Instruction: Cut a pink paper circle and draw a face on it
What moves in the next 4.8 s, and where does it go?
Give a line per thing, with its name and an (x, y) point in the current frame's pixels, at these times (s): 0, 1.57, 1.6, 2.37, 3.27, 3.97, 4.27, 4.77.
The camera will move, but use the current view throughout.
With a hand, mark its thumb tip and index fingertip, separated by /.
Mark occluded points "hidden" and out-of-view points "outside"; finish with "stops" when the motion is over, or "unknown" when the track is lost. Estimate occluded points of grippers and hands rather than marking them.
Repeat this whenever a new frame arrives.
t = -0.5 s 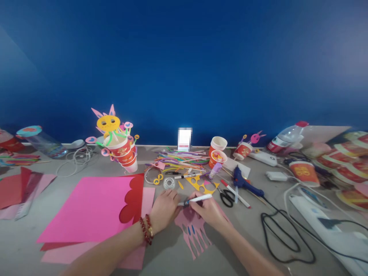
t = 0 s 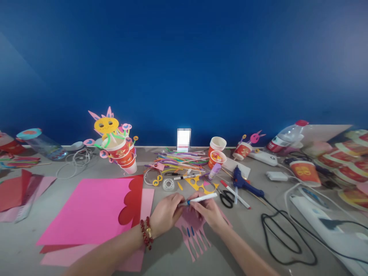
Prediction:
white marker with blue trim: (201, 199) (212, 200) (212, 198) (193, 192) stops
light pink paper scrap with jagged cutouts: (193, 228) (193, 228) (193, 228) (194, 223) (189, 212) (181, 213) (184, 205) (177, 207)
black-handled scissors: (224, 196) (224, 196) (224, 196) (224, 196) (225, 204) (237, 239) (237, 249) (208, 255)
left hand: (184, 206)/(184, 206) (191, 202)/(189, 203) (191, 199)/(188, 201) (185, 224)/(182, 212) (171, 198)/(172, 204) (173, 201)/(172, 204) (170, 202)/(171, 202) (167, 199)/(170, 196)

